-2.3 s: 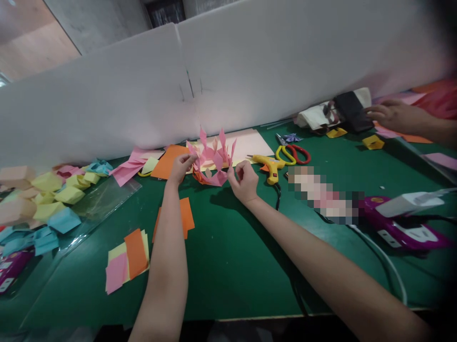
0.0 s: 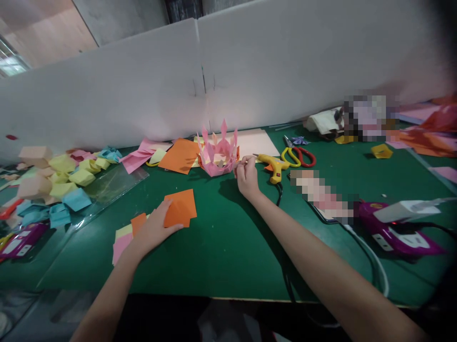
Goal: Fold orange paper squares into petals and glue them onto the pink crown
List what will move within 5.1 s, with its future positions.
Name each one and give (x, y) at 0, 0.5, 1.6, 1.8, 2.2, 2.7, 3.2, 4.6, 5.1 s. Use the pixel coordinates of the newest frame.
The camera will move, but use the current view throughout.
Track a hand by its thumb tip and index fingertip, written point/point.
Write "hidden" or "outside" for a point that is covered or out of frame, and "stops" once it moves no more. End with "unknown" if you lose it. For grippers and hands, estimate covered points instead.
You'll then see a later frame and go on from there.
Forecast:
orange paper square: (181, 206) (189, 202) (220, 198) (221, 199) (221, 199) (217, 200) (225, 212) (223, 201) (225, 200)
left hand: (183, 223)/(174, 202) (191, 208)/(189, 197) (220, 197)/(214, 194) (220, 198)/(215, 196) (220, 199)/(216, 195) (216, 197)/(208, 200) (224, 208)/(227, 193) (225, 202)/(224, 205) (224, 206)/(223, 201)
right hand: (238, 165)/(243, 165) (232, 186)/(238, 188) (243, 184)/(248, 185) (244, 185)/(248, 185) (239, 185)/(245, 185) (237, 189)/(241, 189) (237, 181)/(233, 188) (231, 201)/(224, 188) (232, 200)/(228, 191)

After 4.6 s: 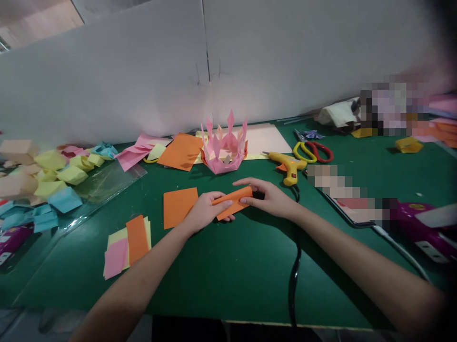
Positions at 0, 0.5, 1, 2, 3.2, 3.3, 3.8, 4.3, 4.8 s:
orange paper square: (233, 201) (235, 200) (235, 195) (242, 207) (246, 210) (243, 206) (238, 200) (236, 197) (232, 195)
left hand: (236, 202)/(233, 206) (234, 207)/(232, 201) (228, 198)/(224, 192) (237, 198)/(227, 202) (245, 205)/(232, 209) (243, 202)/(228, 206) (235, 197)/(222, 202) (231, 193)/(221, 200) (227, 191)/(219, 193)
right hand: (242, 201)/(233, 186) (243, 199)/(237, 189) (241, 200)/(234, 191) (241, 195)/(243, 203) (248, 188)/(252, 199) (247, 188)/(247, 197) (242, 191)/(241, 201) (241, 193)/(240, 203) (240, 193)/(241, 205)

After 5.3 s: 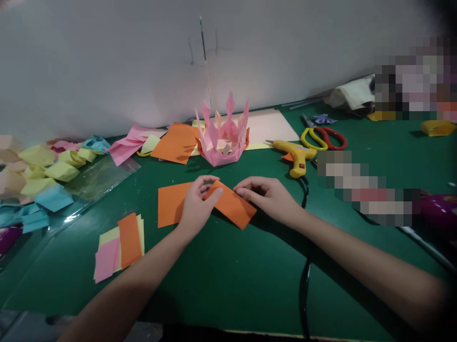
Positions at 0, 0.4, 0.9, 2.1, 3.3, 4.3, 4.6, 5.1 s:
orange paper square: (233, 204) (242, 213) (233, 198) (237, 195) (231, 192) (242, 188) stops
left hand: (224, 189)/(219, 183) (233, 197)/(231, 202) (219, 184)/(214, 195) (239, 205)/(233, 187) (229, 193)/(224, 190) (239, 203)/(233, 189) (242, 206)/(235, 192) (242, 207)/(238, 197)
right hand: (236, 191)/(234, 194) (235, 199)/(236, 204) (239, 187)/(240, 192) (241, 196)/(246, 196) (239, 187)/(240, 197) (238, 199)/(238, 206) stops

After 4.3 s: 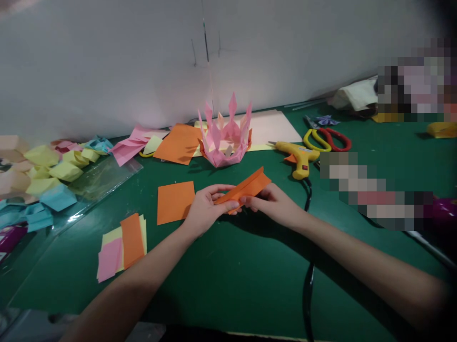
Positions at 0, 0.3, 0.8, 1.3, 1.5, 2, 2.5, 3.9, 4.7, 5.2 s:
orange paper square: (244, 189) (245, 189) (244, 188) (239, 190) (239, 191) (236, 200) (234, 191) (234, 212) (234, 213) (234, 209)
left hand: (242, 204)/(236, 190) (244, 208)/(238, 193) (245, 208)/(240, 199) (240, 208)/(237, 203) (238, 209)/(234, 206) (232, 211)/(235, 205) (224, 188)/(223, 187) (248, 229)/(241, 206) (232, 220)/(236, 207) (224, 229)/(234, 225)
right hand: (241, 201)/(241, 208) (241, 200)/(241, 209) (240, 198)/(240, 208) (241, 189)/(250, 209) (245, 183)/(254, 209) (245, 191)/(248, 166) (244, 198)/(238, 170) (242, 225)/(241, 217) (239, 209)/(243, 213) (239, 208)/(245, 212)

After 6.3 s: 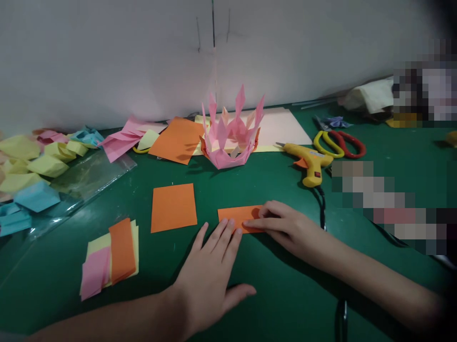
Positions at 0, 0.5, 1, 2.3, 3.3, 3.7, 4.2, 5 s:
orange paper square: (241, 219) (245, 218) (250, 225) (249, 234) (244, 224) stops
left hand: (258, 287)/(241, 232) (254, 295)/(240, 234) (250, 284)/(240, 233) (250, 281)/(241, 246) (241, 249)/(243, 239) (234, 235)/(233, 242) (234, 235)/(228, 242) (235, 233)/(234, 230)
right hand: (262, 223)/(242, 227) (269, 225)/(248, 235) (292, 217)/(280, 229) (268, 257)/(264, 251) (262, 230)/(259, 232) (259, 227)/(256, 214) (253, 228)/(252, 231) (257, 222)/(247, 225)

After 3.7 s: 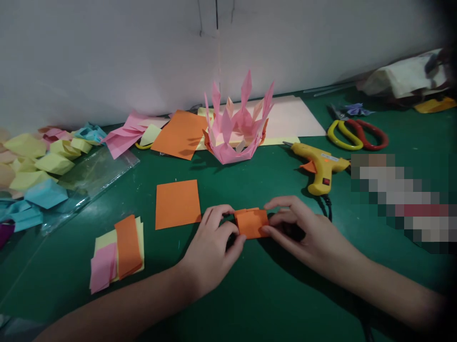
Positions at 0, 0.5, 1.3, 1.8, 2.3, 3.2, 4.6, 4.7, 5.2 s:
orange paper square: (178, 203) (178, 203) (178, 203) (178, 203) (178, 203) (178, 203) (190, 203) stops
left hand: (240, 233)/(239, 240) (240, 233)/(233, 240) (241, 231)/(239, 228) (238, 232)/(242, 233) (238, 248)/(245, 231) (241, 271)/(249, 237) (231, 238)/(234, 239) (231, 240)/(234, 239) (235, 247)/(242, 241)
right hand: (267, 226)/(263, 212) (260, 227)/(258, 229) (264, 220)/(253, 223) (263, 221)/(252, 224) (260, 220)/(252, 224) (255, 230)/(251, 226) (269, 236)/(254, 239) (271, 235)/(253, 237) (267, 241)/(252, 237)

